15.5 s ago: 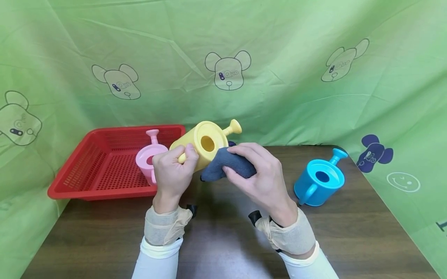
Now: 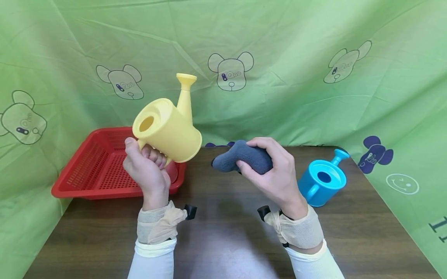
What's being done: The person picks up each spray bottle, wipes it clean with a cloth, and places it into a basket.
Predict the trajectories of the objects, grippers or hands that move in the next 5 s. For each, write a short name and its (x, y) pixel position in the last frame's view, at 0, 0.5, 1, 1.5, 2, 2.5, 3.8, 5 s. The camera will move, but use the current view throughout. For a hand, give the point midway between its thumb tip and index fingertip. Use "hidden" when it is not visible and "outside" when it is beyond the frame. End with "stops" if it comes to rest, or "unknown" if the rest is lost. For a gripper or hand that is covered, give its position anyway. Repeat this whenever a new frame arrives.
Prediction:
yellow watering can: (168, 131) (178, 135) (145, 131) (105, 144) (116, 156) (126, 162) (130, 165) (130, 165)
dark gray cloth: (242, 157) (242, 156) (243, 155) (242, 156) (243, 155) (242, 155) (251, 150) (302, 142)
left hand: (142, 150) (159, 145) (128, 144) (91, 152) (108, 160) (119, 165) (120, 165) (300, 187)
right hand: (250, 155) (249, 153) (249, 152) (249, 153) (249, 152) (249, 152) (259, 144) (312, 135)

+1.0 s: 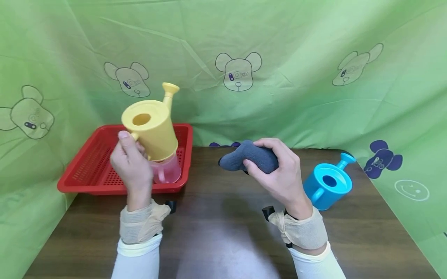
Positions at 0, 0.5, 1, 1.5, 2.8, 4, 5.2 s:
yellow watering can: (152, 130) (112, 141) (121, 154) (132, 160) (135, 163) stops
dark gray cloth: (249, 157) (248, 158) (249, 157) (248, 157) (258, 152) (310, 145) (313, 146)
left hand: (134, 142) (97, 149) (114, 157) (124, 162) (125, 163) (305, 190) (306, 178)
right hand: (256, 154) (255, 155) (256, 154) (255, 154) (266, 146) (321, 139) (324, 140)

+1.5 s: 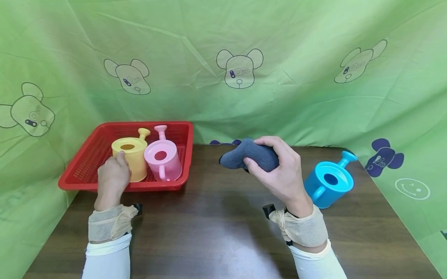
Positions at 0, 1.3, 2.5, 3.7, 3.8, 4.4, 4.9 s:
dark gray cloth: (249, 155) (260, 151) (313, 144) (315, 145) (316, 145) (307, 147) (275, 154)
blue watering can: (328, 184) (328, 184) (328, 184) (330, 186) (326, 180) (272, 145) (250, 141)
left hand: (124, 160) (125, 161) (306, 189) (308, 177) (299, 170) (244, 147) (227, 145)
right hand: (257, 153) (268, 145) (324, 137) (327, 138) (327, 138) (315, 141) (281, 149)

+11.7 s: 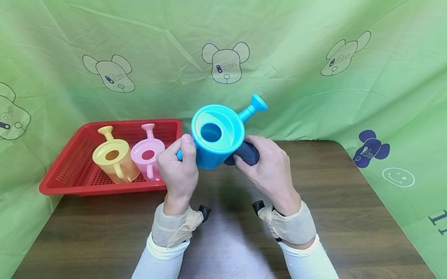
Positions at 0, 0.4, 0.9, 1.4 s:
dark gray cloth: (244, 153) (239, 155) (249, 145) (258, 144)
left hand: (194, 149) (184, 147) (189, 146) (203, 149)
right hand: (244, 149) (242, 152) (251, 140) (254, 136)

